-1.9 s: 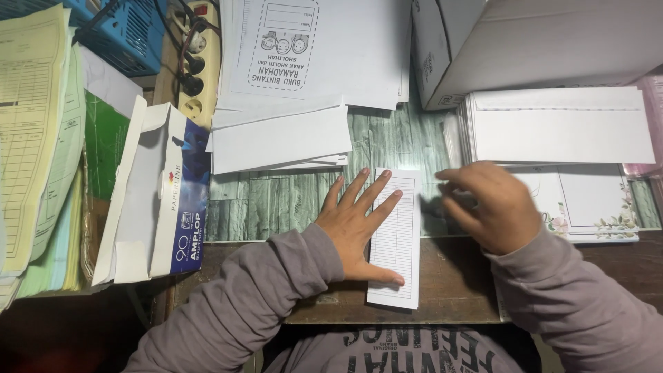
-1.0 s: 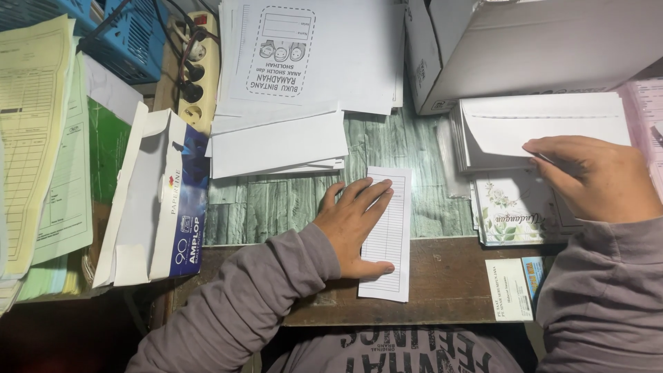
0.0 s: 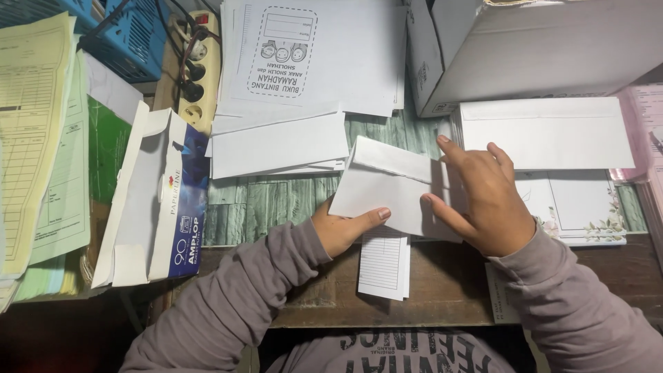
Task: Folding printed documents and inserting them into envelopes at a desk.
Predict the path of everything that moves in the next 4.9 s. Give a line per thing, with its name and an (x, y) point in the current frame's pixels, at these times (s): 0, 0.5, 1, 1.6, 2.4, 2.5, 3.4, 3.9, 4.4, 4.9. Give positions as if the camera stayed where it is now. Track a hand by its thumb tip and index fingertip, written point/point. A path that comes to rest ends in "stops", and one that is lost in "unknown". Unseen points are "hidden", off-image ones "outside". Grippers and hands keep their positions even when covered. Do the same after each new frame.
folded white form with table grid and TOP logo: (385, 249) (385, 249) (385, 249) (385, 249) hidden hidden (425, 212) (460, 176) (449, 202) (548, 166)
white envelope with patterned flap strip: (404, 192) (413, 201) (394, 186) (396, 204) (384, 205) (379, 202) (357, 182) (356, 179) stops
left hand: (392, 213)/(385, 198) (377, 203)/(387, 189) (356, 188)/(356, 156) (408, 252)/(345, 141) (359, 221)/(348, 139) (355, 213)/(341, 135) (356, 201)/(326, 131) (365, 199)/(316, 128) stops
right hand: (430, 195)/(441, 138) (459, 192)/(436, 172) (432, 208)/(439, 186) (402, 227)/(394, 222) (388, 253)/(385, 224) (390, 275)/(388, 235) (441, 215)/(456, 204) (476, 185)/(476, 164) (475, 192)/(472, 190) (544, 173)/(522, 175)

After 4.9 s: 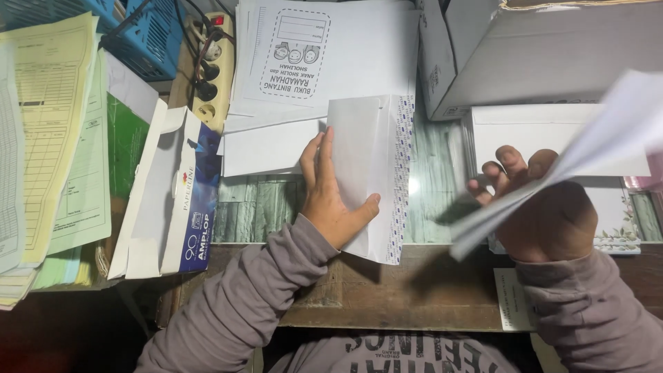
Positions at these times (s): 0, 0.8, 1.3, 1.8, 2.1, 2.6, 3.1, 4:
folded white form with table grid and TOP logo: (565, 171) (518, 187) (460, 182) (452, 184) (441, 189) (432, 195) (434, 197) (427, 199)
white envelope with patterned flap strip: (368, 178) (364, 177) (370, 181) (371, 177) (375, 176) (384, 181) stops
left hand: (376, 198)/(329, 130) (375, 198)/(332, 132) (378, 201)/(338, 136) (379, 202)/(340, 136) (382, 205)/(342, 137) (394, 214)/(346, 140) (392, 214)/(341, 137) (397, 216)/(337, 137)
right hand: (559, 179)/(536, 181) (532, 204)/(463, 164) (473, 193)/(513, 142) (434, 223)/(447, 170) (427, 229)/(450, 163) (423, 228)/(449, 163) (437, 218)/(450, 159) (443, 210)/(441, 170)

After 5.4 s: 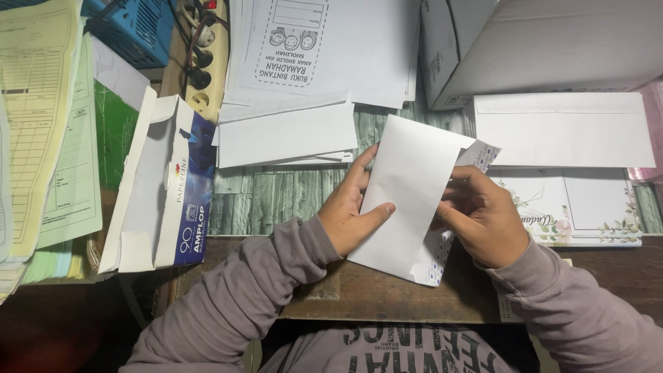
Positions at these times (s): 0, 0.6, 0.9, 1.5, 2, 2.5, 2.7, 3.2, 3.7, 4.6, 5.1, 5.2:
white envelope with patterned flap strip: (411, 199) (391, 181) (380, 183) (418, 252) (418, 263) (286, 132) (288, 131) (283, 135) (283, 139) stops
left hand: (388, 207)/(375, 144) (381, 187)/(363, 158) (376, 183)/(365, 151) (397, 288)/(415, 188) (377, 296)/(414, 196) (312, 167)/(283, 110) (328, 164)/(291, 101) (320, 160)/(313, 117) (315, 164)/(312, 118) (312, 161)/(328, 127) (320, 161)/(327, 136) (321, 161)/(328, 139)
right hand: (433, 203)/(436, 177) (445, 195)/(433, 177) (433, 209)/(425, 158) (433, 228)/(415, 197) (436, 224)/(417, 193) (470, 172)/(436, 156) (474, 166)/(435, 158) (461, 175)/(427, 169) (406, 196)/(398, 177) (398, 83)/(387, 81) (413, 72)/(407, 71) (415, 73)/(408, 71)

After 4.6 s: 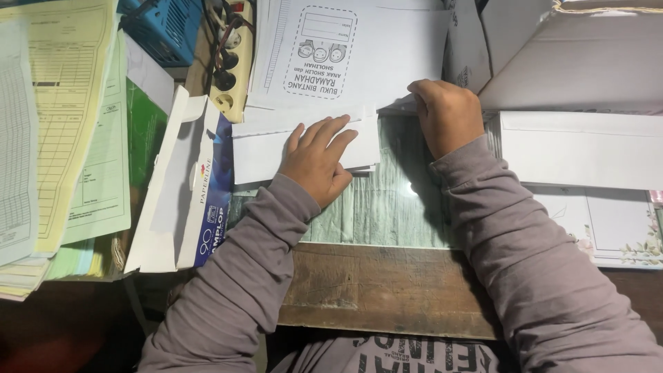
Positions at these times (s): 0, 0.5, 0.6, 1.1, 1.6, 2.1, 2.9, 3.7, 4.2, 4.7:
white envelope with patterned flap strip: (305, 146) (305, 147) (305, 146) (306, 148) (303, 150) (304, 145) (317, 141) stops
white printed Buku Bintang Ramadhan sheet: (354, 54) (363, 54) (364, 54) (357, 53) (358, 50) (348, 59) (439, 191) (421, 235) (413, 250) (394, 251)
left hand: (335, 168)/(354, 134) (344, 168)/(352, 144) (345, 168)/(353, 147) (366, 186)/(347, 110) (361, 189)/(350, 115) (363, 185)/(351, 113) (328, 220)/(335, 171) (393, 247)/(381, 216) (400, 293)/(414, 244) (416, 280)/(418, 214)
right hand: (425, 95)/(414, 92) (440, 85)/(435, 83) (442, 85)/(436, 83) (416, 109)/(405, 95) (420, 106)/(411, 99) (414, 99)/(411, 96) (526, 193)/(529, 147) (474, 242)/(500, 152) (479, 227)/(476, 206) (437, 245)/(431, 222)

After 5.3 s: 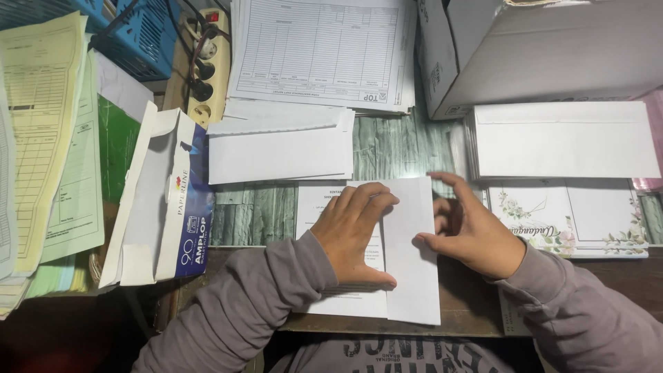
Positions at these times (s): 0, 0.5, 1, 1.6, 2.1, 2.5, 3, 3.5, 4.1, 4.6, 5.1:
white printed Buku Bintang Ramadhan sheet: (370, 251) (406, 246) (390, 235) (389, 255) (391, 251) (392, 251) (455, 216) (388, 241) (409, 243) stops
left hand: (394, 286)/(396, 200) (177, 166)/(259, 162) (386, 272)/(395, 230) (375, 225)/(394, 209) (396, 280)/(393, 209) (395, 286)/(398, 201) (329, 184)/(336, 212) (368, 221)/(347, 198) (396, 247)/(401, 228) (397, 318)/(404, 207) (404, 276)/(415, 213)
right hand: (423, 240)/(430, 177) (468, 264)/(460, 238) (438, 262)/(437, 247) (413, 261)/(398, 212) (404, 238)/(407, 188) (413, 227)/(431, 155) (505, 231)/(479, 211) (439, 252)/(409, 244) (425, 245)/(419, 228) (413, 241)/(406, 193) (555, 186)/(551, 160)

